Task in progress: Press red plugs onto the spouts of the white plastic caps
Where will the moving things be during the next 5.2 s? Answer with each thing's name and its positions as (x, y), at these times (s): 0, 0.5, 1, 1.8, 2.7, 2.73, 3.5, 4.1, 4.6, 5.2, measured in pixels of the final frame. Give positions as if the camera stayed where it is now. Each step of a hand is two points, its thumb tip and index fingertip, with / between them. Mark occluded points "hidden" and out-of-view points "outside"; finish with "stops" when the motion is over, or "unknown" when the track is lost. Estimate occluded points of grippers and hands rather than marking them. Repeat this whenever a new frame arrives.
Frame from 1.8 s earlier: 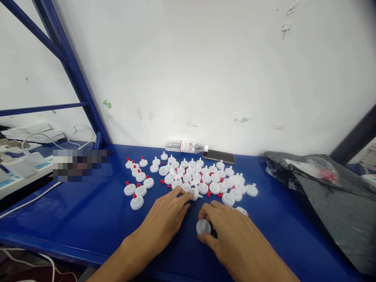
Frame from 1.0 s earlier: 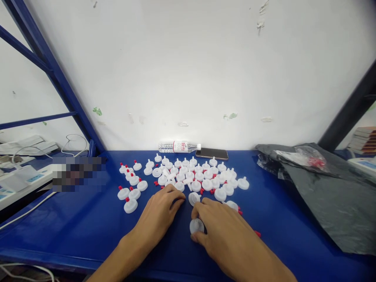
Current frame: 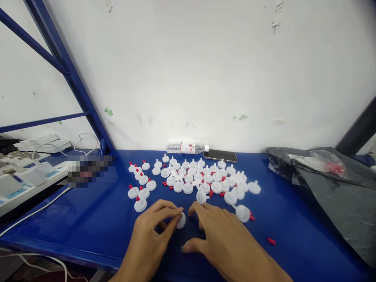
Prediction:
white plastic spout cap: (181, 220) (135, 192) stops
white plastic spout cap: (201, 197) (201, 197) (203, 193) (175, 258) (175, 208) (176, 208) (145, 203) (139, 198) stops
white plastic spout cap: (242, 212) (242, 212) (242, 212) (242, 212) (242, 212) (242, 212) (242, 211) (287, 216) (284, 215) (237, 221)
small red plug: (159, 197) (135, 184) (133, 185) (131, 187) stops
small red plug: hidden hidden hidden hidden (166, 204) (167, 203) (148, 196) (136, 192) stops
small red plug: (271, 241) (271, 241) (271, 241) (271, 241) (271, 241) (271, 241) (271, 241) (271, 241) (246, 229) (212, 212)
left hand: (179, 215)/(186, 212) (135, 187)/(137, 185) (149, 188)/(149, 181) (165, 200)/(169, 196) (167, 200)/(167, 195) (167, 201)/(167, 195) (145, 198)/(144, 194) (146, 194)/(141, 180) (277, 253)/(281, 251) (217, 214)/(215, 211)
right hand: (190, 246)/(192, 224) (199, 231)/(196, 218) (207, 196)/(206, 192) (183, 238)/(179, 225) (166, 219)/(169, 194) (166, 219)/(168, 194) (236, 208)/(237, 201) (275, 212)/(275, 204) (277, 212)/(272, 206) (235, 225)/(226, 209)

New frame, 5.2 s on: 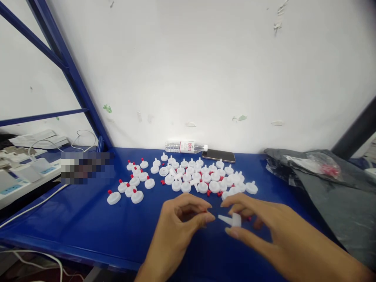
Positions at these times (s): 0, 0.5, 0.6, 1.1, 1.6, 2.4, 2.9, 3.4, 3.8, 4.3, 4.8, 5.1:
white plastic spout cap: (234, 221) (204, 201) (201, 201) (193, 200) (159, 205) (155, 199) (152, 195) stops
white plastic spout cap: hidden hidden hidden hidden (236, 192) (213, 214) (207, 213) (211, 219) (210, 219) (179, 215) (156, 208) (156, 208)
white plastic spout cap: hidden hidden hidden hidden hidden (236, 192) (236, 192) hidden hidden hidden (236, 193) (239, 224)
small red plug: (209, 211) (193, 200) (189, 194) (186, 193) hidden hidden (150, 190) stops
small red plug: hidden hidden hidden hidden (248, 217) (248, 217) (247, 215) (214, 201) (209, 208) (178, 210) (154, 202) (154, 202)
left hand: (214, 214)/(213, 211) (201, 203)/(193, 200) (196, 198)/(189, 193) (187, 192)/(181, 187) (162, 197)/(160, 196) (178, 208)/(178, 199) (208, 217)/(211, 205) (214, 223)/(214, 213) (213, 223)/(214, 215) (176, 217)/(175, 201) (201, 222)/(209, 209) (216, 217)/(226, 217)
right hand: (232, 225)/(223, 209) (203, 207)/(195, 198) (200, 205)/(193, 195) (187, 208)/(185, 191) (234, 186)/(230, 185) (244, 205)/(243, 205) (254, 213)/(252, 220) (217, 200)/(212, 204) (213, 209)/(207, 215) (210, 206)/(204, 199) (243, 192)/(236, 194) (242, 214)/(239, 220)

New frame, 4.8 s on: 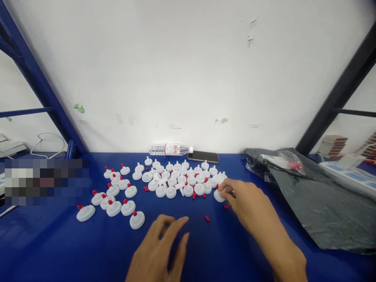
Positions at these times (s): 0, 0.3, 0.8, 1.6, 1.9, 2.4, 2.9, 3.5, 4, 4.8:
white plastic spout cap: (220, 194) (223, 226) (205, 231) (184, 228) (143, 222) (127, 210) (122, 212) stops
white plastic spout cap: (234, 187) (234, 187) (234, 187) (234, 187) (233, 188) (238, 195) (177, 231) (176, 225) (178, 227) (178, 232)
small red plug: (207, 219) (204, 220) (199, 222) (186, 218) (143, 211) (123, 204) (120, 206) stops
small red plug: (226, 207) (226, 207) (226, 207) (226, 207) (226, 207) (226, 207) (226, 207) (225, 206) (173, 213) (170, 222)
left hand: (187, 230)/(195, 214) (202, 221)/(211, 220) (199, 224)/(206, 222) (181, 224)/(191, 219) (142, 218)/(144, 214) (124, 206)/(122, 196) (180, 236)/(180, 217) (182, 228)/(181, 217) (180, 231)/(178, 207) (180, 240)/(174, 202)
right hand: (227, 193)/(220, 195) (226, 216)/(224, 222) (211, 244)/(205, 224) (211, 226)/(207, 216) (235, 183)/(228, 179) (243, 188)/(234, 188) (179, 215)/(169, 206) (229, 204)/(228, 210) (178, 211)/(168, 212) (171, 222)/(161, 225)

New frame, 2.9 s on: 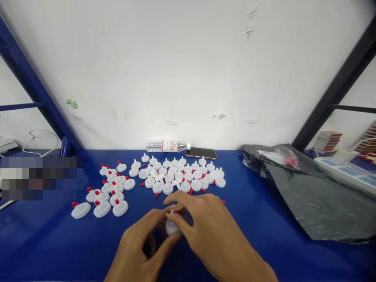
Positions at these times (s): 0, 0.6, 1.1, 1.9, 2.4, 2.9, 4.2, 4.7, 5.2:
white plastic spout cap: (172, 226) (171, 220) (174, 222) (174, 227) (175, 227) (174, 230) (124, 213) stops
white plastic spout cap: hidden hidden hidden hidden hidden hidden (217, 180) (214, 197) (198, 222)
small red plug: (223, 202) (220, 200) (168, 208) (166, 217) (174, 222) (175, 221) (122, 207) stops
left hand: (175, 231)/(175, 212) (177, 223)/(177, 213) (175, 225)/(174, 202) (175, 235)/(170, 197) (174, 230)/(172, 199) (168, 224)/(179, 219) (117, 210)/(120, 200) (152, 224)/(155, 213) (192, 229)/(198, 215)
right hand: (174, 210)/(164, 202) (225, 198)/(223, 204) (173, 206)/(162, 208) (166, 217)/(156, 220) (171, 224)/(169, 228) (173, 228)/(168, 228) (222, 188)/(220, 178) (222, 202)/(214, 195) (214, 191)/(208, 186)

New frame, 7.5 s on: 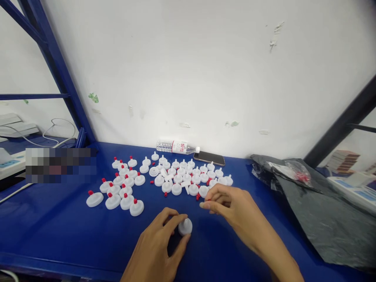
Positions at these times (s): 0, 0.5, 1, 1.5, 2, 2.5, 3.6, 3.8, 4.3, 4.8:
white plastic spout cap: (185, 226) (182, 228) (180, 226) (155, 210) (141, 206) (145, 204) stops
white plastic spout cap: hidden hidden hidden (211, 192) (207, 196) (203, 228) (197, 225) (196, 225) (162, 218) (143, 210)
white plastic spout cap: hidden hidden hidden hidden hidden (211, 191) (211, 191) (211, 191) (211, 191) (219, 205)
small red plug: (207, 203) (195, 210) (183, 217) (154, 205) (139, 199) (142, 198) stops
small red plug: hidden hidden hidden (197, 197) (197, 197) hidden (199, 218) (198, 217) (163, 211) (143, 203)
left hand: (184, 232)/(190, 218) (182, 231)/(186, 208) (181, 227)/(184, 205) (152, 213)/(152, 200) (143, 210)/(137, 192) (187, 208)/(194, 197) (198, 216)/(204, 221) (194, 215)/(200, 220) (161, 213)/(162, 211) (142, 207)/(142, 202)
right hand: (201, 203)/(204, 207) (183, 223)/(180, 225) (185, 226)/(179, 213) (221, 188)/(218, 186) (209, 198)/(205, 197) (204, 238)/(203, 228) (196, 230)/(205, 232) (201, 230)/(205, 230) (220, 196)/(212, 184) (222, 200)/(219, 207)

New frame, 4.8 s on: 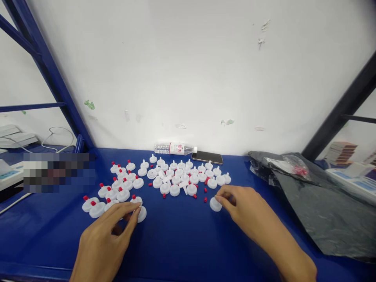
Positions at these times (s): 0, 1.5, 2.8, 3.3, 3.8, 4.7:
white plastic spout cap: (216, 204) (200, 218) (130, 207) stops
white plastic spout cap: (212, 183) (212, 183) (211, 183) (219, 193) (168, 216) (170, 224)
small red plug: (205, 200) (196, 210) (128, 201) stops
small red plug: hidden hidden hidden (207, 191) (199, 197) (177, 214)
left hand: (139, 210)/(140, 205) (199, 221)/(202, 218) (130, 210)/(124, 198) (121, 215)/(121, 203) (176, 220)/(177, 205) (177, 229)/(173, 204)
right hand: (219, 198)/(216, 205) (202, 210)/(195, 218) (216, 189)/(209, 184) (222, 186)/(214, 188) (186, 199)/(180, 195) (176, 217)/(173, 217)

